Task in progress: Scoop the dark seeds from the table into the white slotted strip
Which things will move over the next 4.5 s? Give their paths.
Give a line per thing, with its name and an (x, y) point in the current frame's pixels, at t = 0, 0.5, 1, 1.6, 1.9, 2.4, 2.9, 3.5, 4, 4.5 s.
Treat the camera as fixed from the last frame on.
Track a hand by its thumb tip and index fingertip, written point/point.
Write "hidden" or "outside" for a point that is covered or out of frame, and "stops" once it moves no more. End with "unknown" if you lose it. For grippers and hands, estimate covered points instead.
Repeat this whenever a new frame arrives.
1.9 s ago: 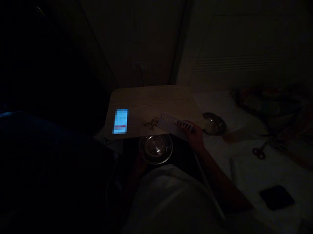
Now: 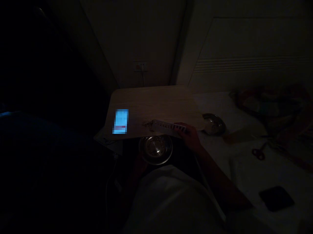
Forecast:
left hand: (142, 148)/(146, 145) (141, 148)/(146, 144) (141, 149)/(145, 145) (141, 149)/(145, 146) (144, 149)/(146, 145) (145, 152)/(145, 147) (146, 152)/(145, 146) (146, 153)/(144, 145) (146, 151)/(146, 145) (144, 150)/(146, 146)

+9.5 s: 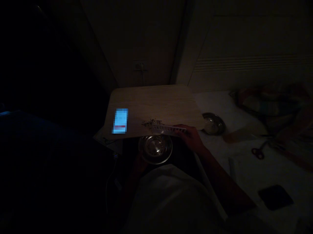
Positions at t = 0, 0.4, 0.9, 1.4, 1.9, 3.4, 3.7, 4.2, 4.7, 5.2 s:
white slotted strip: (169, 130) (168, 133) (174, 123) (173, 126) (172, 128) (171, 129) (173, 128) (170, 130) (170, 130) (172, 127)
right hand: (176, 132)/(172, 128) (176, 134)/(171, 130) (181, 126)/(178, 122) (179, 128)/(176, 125) (179, 129)/(176, 126) (178, 130)/(175, 128) (179, 130)/(177, 126) (177, 131)/(173, 128) (176, 131)/(173, 128) (178, 129)/(176, 126)

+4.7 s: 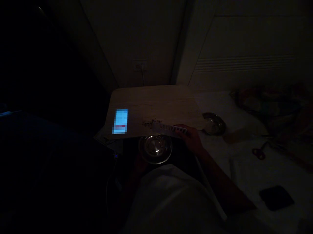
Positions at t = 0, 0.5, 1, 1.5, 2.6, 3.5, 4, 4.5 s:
white slotted strip: (170, 131) (172, 127) (175, 124) (182, 122) (177, 126) (168, 123) (176, 121) (180, 123)
left hand: (141, 148)/(145, 146) (143, 152)/(144, 149) (141, 148)/(145, 145) (144, 150)/(146, 145) (147, 155)/(147, 149) stops
right hand: (177, 131)/(173, 128) (178, 130)/(176, 126) (183, 126)/(184, 123) (192, 124)/(192, 121) (185, 127)/(184, 126) (176, 124)/(175, 123) (184, 123)/(183, 122) (189, 123)/(188, 123)

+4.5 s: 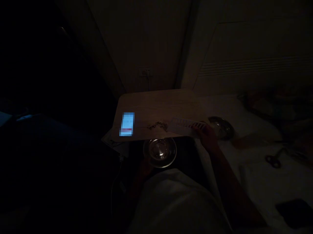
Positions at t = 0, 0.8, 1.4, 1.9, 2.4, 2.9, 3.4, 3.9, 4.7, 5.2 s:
white slotted strip: (185, 127) (187, 130) (180, 128) (177, 124) (183, 125) (175, 127) (174, 124) (178, 122) (191, 123) (194, 126)
right hand: (194, 127)/(193, 127) (190, 130)/(193, 132) (186, 129)/(188, 128) (181, 124)/(185, 124) (188, 126)/(193, 130) (178, 130)/(181, 131) (177, 126)/(180, 128) (181, 124)/(183, 124) (196, 125)/(196, 123) (199, 128)/(198, 126)

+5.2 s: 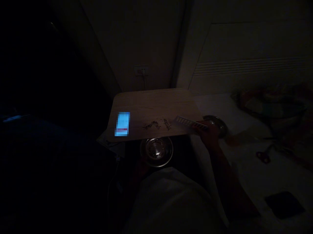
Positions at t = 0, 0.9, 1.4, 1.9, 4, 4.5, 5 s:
white slotted strip: (189, 125) (191, 129) (191, 131) (189, 129) (189, 129) (189, 130) (185, 132)
round steel bowl: (157, 151) (164, 151) stops
left hand: (148, 157)/(150, 152) (155, 158)/(158, 149) (155, 158)/(159, 150) (154, 158)/(158, 151) (155, 158)/(158, 150) (155, 158)/(158, 150) (155, 159)/(158, 153)
right hand: (193, 127)/(193, 125) (195, 131)/(194, 130) (194, 133)/(194, 132) (193, 132)/(193, 130) (193, 132)/(193, 130) (194, 132)/(194, 131) (190, 133)/(189, 132)

